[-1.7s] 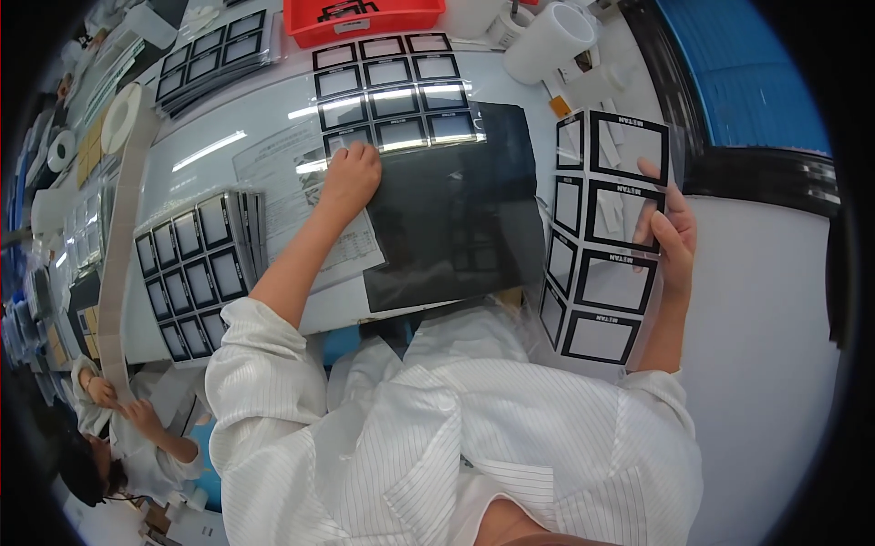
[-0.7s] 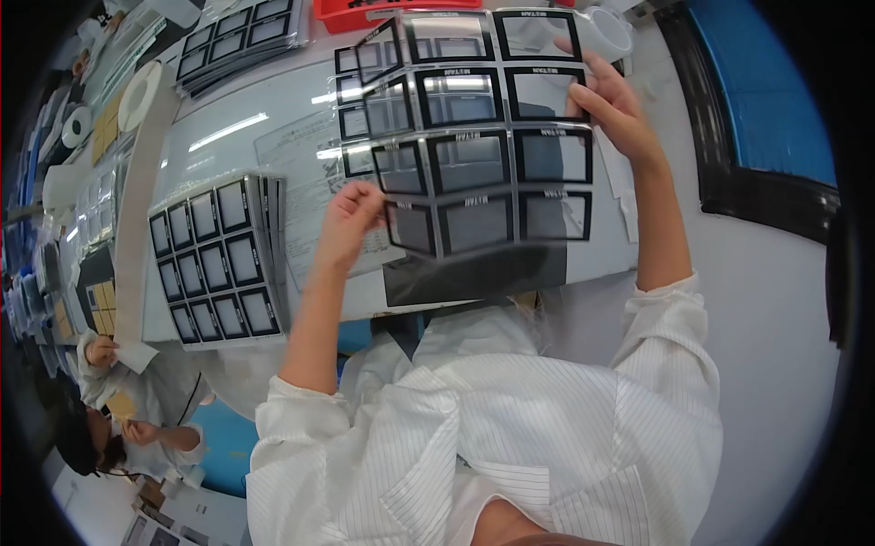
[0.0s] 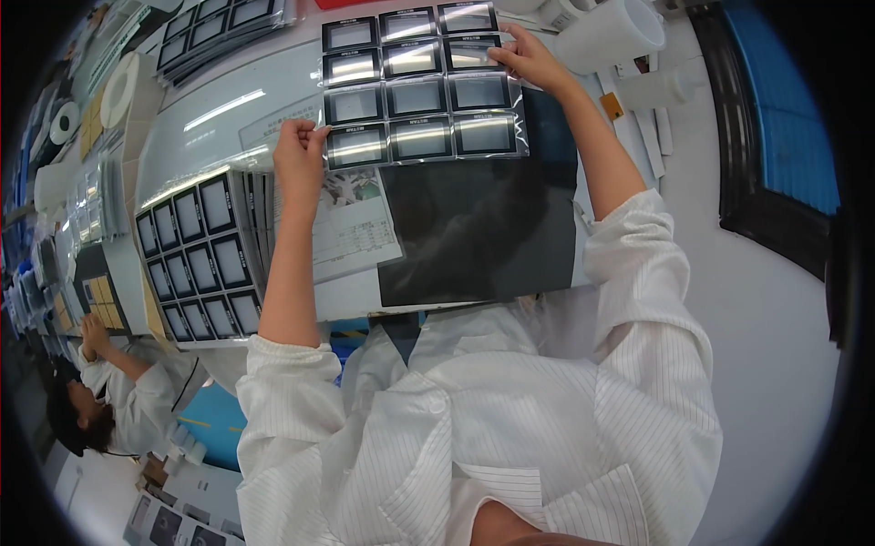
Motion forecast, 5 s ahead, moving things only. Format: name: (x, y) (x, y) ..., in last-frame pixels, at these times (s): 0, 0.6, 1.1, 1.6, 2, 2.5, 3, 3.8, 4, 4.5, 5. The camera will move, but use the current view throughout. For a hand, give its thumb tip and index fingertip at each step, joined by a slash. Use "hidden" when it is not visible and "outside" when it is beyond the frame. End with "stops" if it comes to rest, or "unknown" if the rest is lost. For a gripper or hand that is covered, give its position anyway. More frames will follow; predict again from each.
clear sheet of black frames: (195, 261) (195, 261) (195, 261) (195, 261) (191, 265) (261, 293) (442, 334) (439, 383) (442, 375) (456, 343) (448, 330)
left hand: (323, 128)/(311, 130) (334, 133)/(318, 126) (333, 131)/(316, 123) (237, 254)/(214, 252) (234, 268)/(218, 269) (334, 367)/(342, 374) (420, 366)/(426, 373) (398, 387)/(412, 348) (381, 389)/(416, 356) (419, 353)/(433, 338) (397, 345)/(411, 319)
right hand: (488, 52)/(490, 28) (489, 60)/(493, 39) (491, 55)/(506, 39) (245, 207)/(239, 165) (239, 196)/(241, 138) (329, 163)/(319, 125) (447, 345)/(452, 279) (456, 416)/(460, 399) (463, 413)/(441, 379) (458, 385)/(447, 335) (495, 395)/(450, 346)

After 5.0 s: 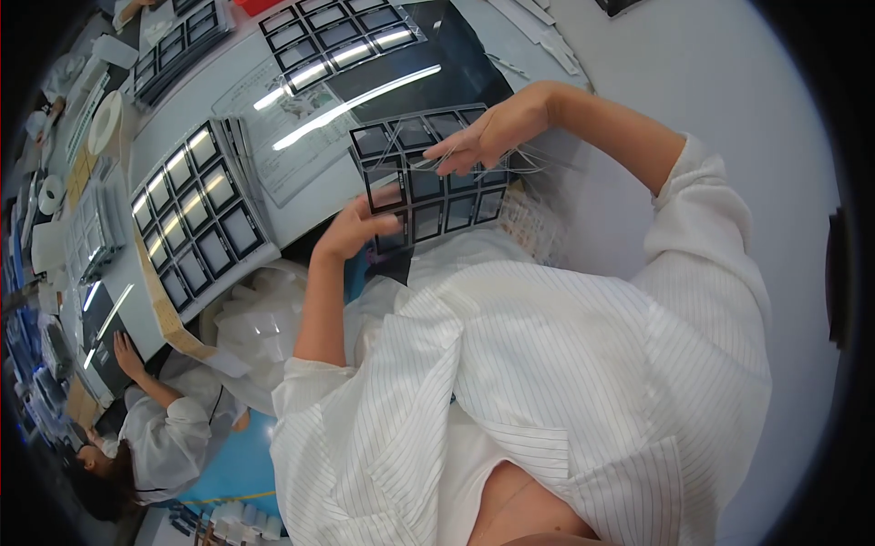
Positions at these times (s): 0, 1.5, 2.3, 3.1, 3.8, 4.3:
clear sheet of black frames: (435, 177) (437, 135) (388, 102) (353, 22) (337, 28) (335, 30)
thin clear waste strips: (479, 161) (520, 233) hidden hidden hidden hidden
left hand: (395, 218)/(401, 195) (364, 104)/(373, 85) (375, 160)/(372, 127) (294, 82)/(298, 73) (293, 77)/(282, 96) (292, 78)/(279, 98)
right hand: (495, 165)/(434, 159) (520, 275)/(522, 269) (506, 27)/(452, 60) outside outside (384, 2)/(386, 1)

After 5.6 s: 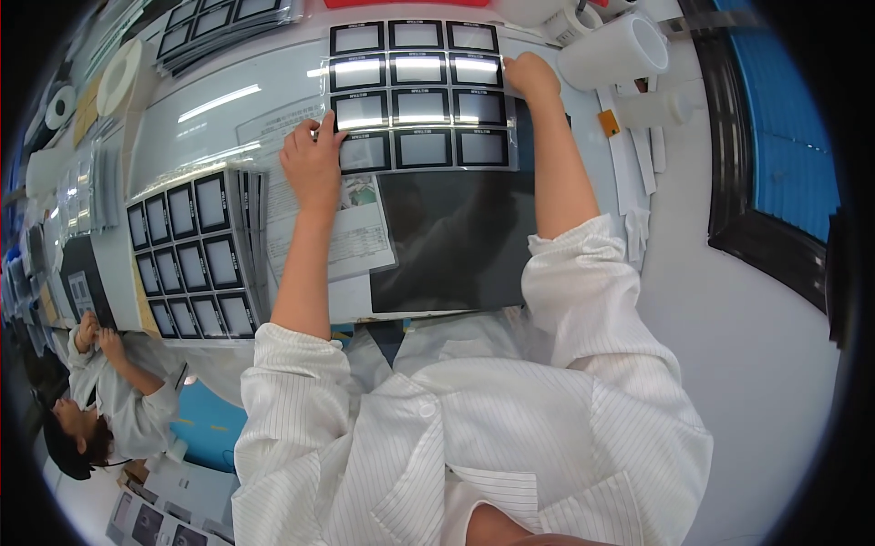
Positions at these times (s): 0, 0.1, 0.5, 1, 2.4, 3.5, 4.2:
clear sheet of black frames: (420, 87) (421, 88) (422, 86) (432, 106) (431, 322) (423, 320) (432, 321)
left hand: (344, 135)/(332, 116) (342, 134)/(332, 113) (342, 133)/(336, 113) (308, 143)/(314, 156) (375, 339)/(383, 331) stops
right hand: (508, 65)/(515, 68) (509, 75)/(514, 75) (503, 70)/(511, 88) (503, 135)/(500, 121) (388, 330)/(383, 324) (399, 324)/(396, 320) (457, 322)/(454, 319)

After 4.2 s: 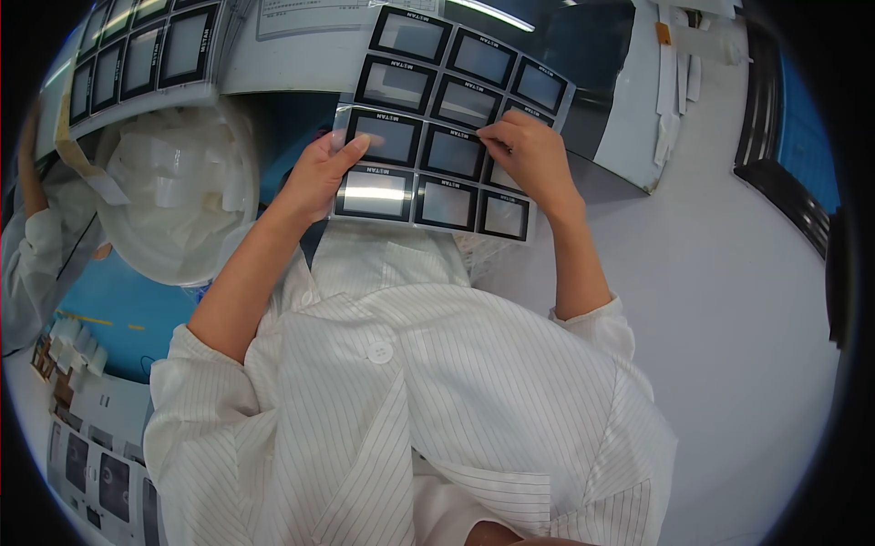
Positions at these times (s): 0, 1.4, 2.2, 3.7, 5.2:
clear sheet of black frames: (458, 127) (463, 78) (480, 9) hidden hidden
clear sheet of black frames: (137, 44) (137, 44) (137, 44) (162, 7) outside
left hand: (366, 138)/(377, 141) (376, 38)/(347, 17) outside outside (397, 58)/(407, 68)
right hand: (489, 140)/(486, 133) (541, 117)/(562, 106) (571, 38)/(580, 18) outside (445, 41)/outside

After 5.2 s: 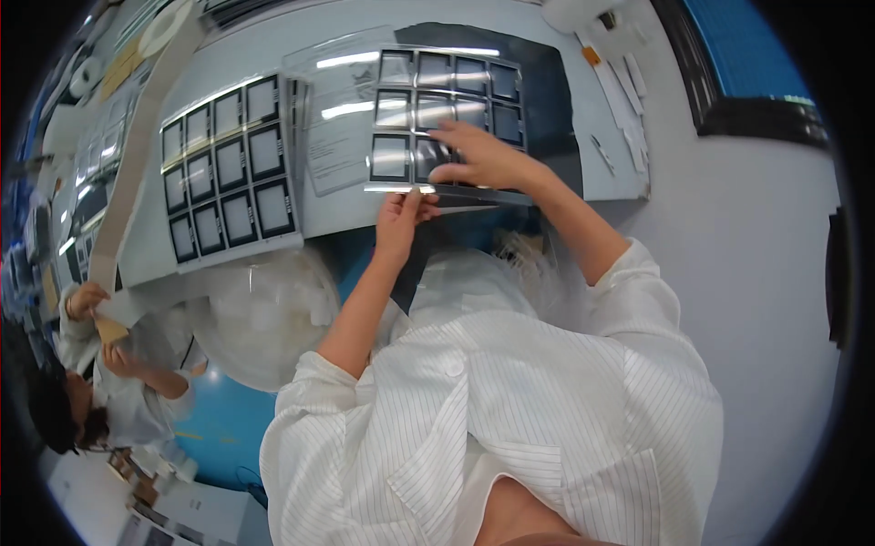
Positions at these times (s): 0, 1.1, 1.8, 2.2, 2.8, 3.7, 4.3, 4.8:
clear sheet of black frames: (446, 120) (471, 171) (471, 195) (479, 193) (473, 189) (489, 267) (514, 210) (500, 79)
thin clear waste strips: hidden hidden (526, 195) (535, 205) (537, 211) hidden hidden hidden
left hand: (415, 189)/(424, 194) (443, 196)/(447, 180) (429, 219)/(435, 196) (447, 213)/(451, 197) (441, 187)/(443, 176) (436, 252)/(454, 225) (487, 189)/(483, 156) (467, 55)/(463, 34)
right hand: (439, 171)/(439, 121) (506, 210)/(476, 162) (516, 194)/(478, 171) (500, 214)/(469, 184) (498, 224)/(476, 201) (680, 318)/(661, 300) (490, 325)/(518, 303) (557, 137)/(524, 121)

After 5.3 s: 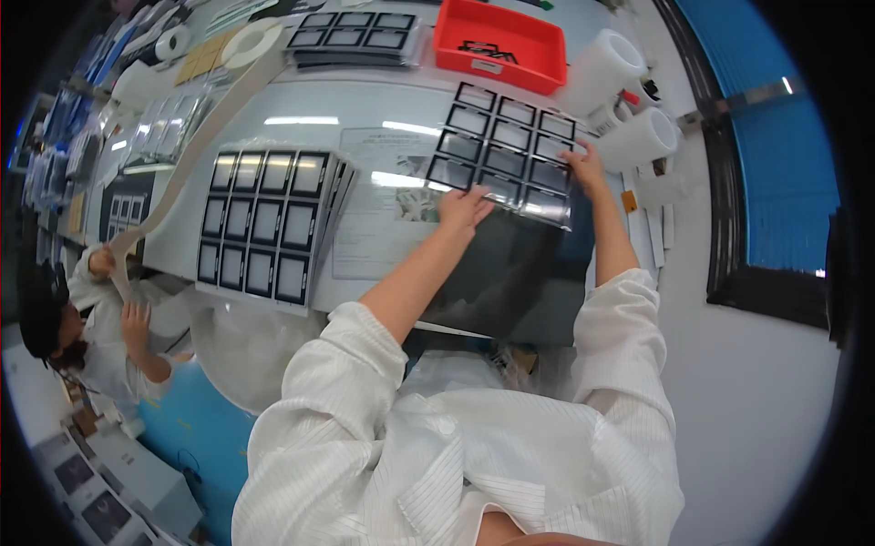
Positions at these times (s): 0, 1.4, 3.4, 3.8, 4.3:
clear sheet of black frames: (256, 222) (256, 222) (256, 221) (230, 240) (387, 336)
left hand: (479, 185)/(479, 189) (318, 254)/(306, 245) (195, 241)/(197, 249) (195, 258)/(199, 254) (331, 350)/(338, 329)
right hand: (562, 152)/(576, 141) (327, 166)/(350, 140) unknown

